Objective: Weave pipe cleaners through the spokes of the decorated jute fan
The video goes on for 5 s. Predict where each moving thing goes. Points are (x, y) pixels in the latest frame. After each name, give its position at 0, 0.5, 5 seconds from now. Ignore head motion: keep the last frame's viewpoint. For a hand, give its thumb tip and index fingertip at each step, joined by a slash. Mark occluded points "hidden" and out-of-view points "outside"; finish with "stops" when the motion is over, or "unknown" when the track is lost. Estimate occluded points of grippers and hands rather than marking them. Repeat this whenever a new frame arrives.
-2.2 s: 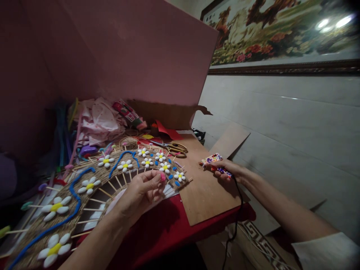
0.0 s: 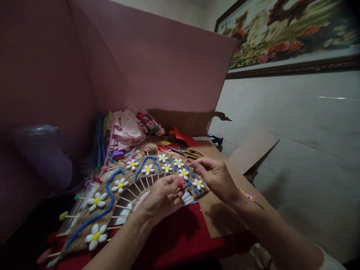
right hand: (191, 163)/(189, 170) (162, 140)/(165, 149) (99, 167)/(99, 164)

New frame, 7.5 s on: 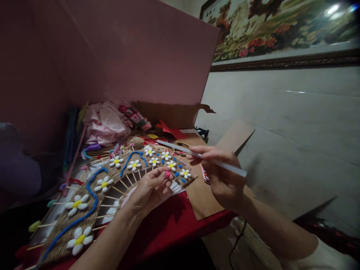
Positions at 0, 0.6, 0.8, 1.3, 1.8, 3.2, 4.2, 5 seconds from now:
floral-patterned hot glue gun: (205, 176) (205, 176) (205, 176) (205, 176) (210, 173) (209, 160) (194, 164) (181, 168)
small pink decoration: (168, 174) (167, 175) (166, 174) (169, 177) (167, 174) (162, 177) (164, 215) (154, 226)
long translucent glue stick: (200, 157) (187, 188) (185, 186) (172, 177) (175, 183) (149, 165) (112, 226) (132, 224)
left hand: (171, 175)/(170, 170) (170, 176)/(171, 170) (171, 175)/(171, 172) (171, 175)/(178, 173) (170, 174)/(175, 174) (165, 176)/(168, 172) (167, 215)/(173, 210) (155, 221)/(158, 219)
right hand: (204, 165)/(201, 160) (194, 198)/(184, 192) (193, 199)/(183, 194) (188, 205)/(177, 201) (217, 177)/(211, 168) (208, 159)/(205, 156) (185, 182)/(187, 167) (173, 188)/(178, 169)

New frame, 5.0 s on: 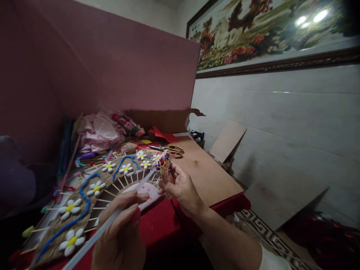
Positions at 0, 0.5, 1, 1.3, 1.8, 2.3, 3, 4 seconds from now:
floral-patterned hot glue gun: (164, 166) (164, 167) (169, 162) (177, 151) (162, 144) (163, 153) (161, 156) (161, 157)
small pink decoration: (136, 215) hidden hidden hidden (136, 151) (139, 155) (141, 158) (141, 158)
long translucent glue stick: (115, 214) (114, 217) (193, 162) (220, 143) (192, 137) (203, 151) (203, 153) (203, 154)
right hand: (158, 185)/(164, 169) (161, 182)/(163, 165) (164, 175)/(166, 169) (178, 155)/(176, 162) (164, 148)/(162, 156) (161, 162)/(160, 168) (159, 165)/(160, 171) (159, 167)/(161, 174)

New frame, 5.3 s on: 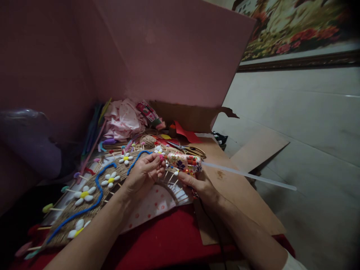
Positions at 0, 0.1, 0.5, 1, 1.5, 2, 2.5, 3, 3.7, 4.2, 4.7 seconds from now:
floral-patterned hot glue gun: (186, 164) (188, 161) (186, 163) (185, 164) (196, 159) (226, 167) (222, 176) (250, 183) stops
small pink decoration: (162, 158) (162, 158) (162, 159) (162, 159) (163, 158) (163, 158) (163, 158) (163, 158) (180, 140) (181, 143) (181, 145)
long translucent glue stick: (247, 175) (249, 176) (246, 177) (246, 178) (253, 180) (259, 205) (220, 218) (226, 230) stops
left hand: (165, 159)/(163, 158) (165, 159)/(163, 159) (165, 160)/(165, 160) (165, 159)/(164, 160) (165, 161)/(164, 160) (166, 161)/(165, 160) (166, 160)/(165, 160) (166, 160)/(164, 159) (185, 141)/(180, 141) (178, 144)/(177, 142) (180, 150)/(180, 146)
right hand: (180, 173)/(179, 178) (181, 171)/(183, 180) (180, 173)/(183, 183) (179, 172)/(179, 178) (188, 163)/(189, 173) (227, 173)/(222, 169) (226, 177)/(225, 167) (191, 153)/(189, 157) (193, 154)/(190, 158) (187, 159)/(185, 161) (189, 158)/(184, 158)

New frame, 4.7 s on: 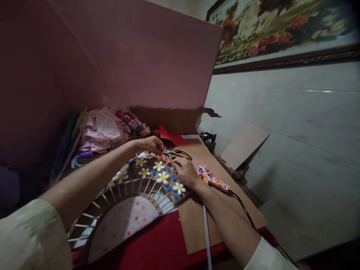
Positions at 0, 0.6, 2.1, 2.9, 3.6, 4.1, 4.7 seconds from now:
small pink decoration: (164, 151) (164, 152) (163, 158) (162, 157) (163, 158) (163, 159) hidden
left hand: (163, 157)/(163, 152) (160, 157)/(162, 154) (159, 158)/(162, 156) (161, 159)/(161, 155) (159, 155)/(162, 156) (160, 155)/(163, 155) (172, 154)/(172, 152)

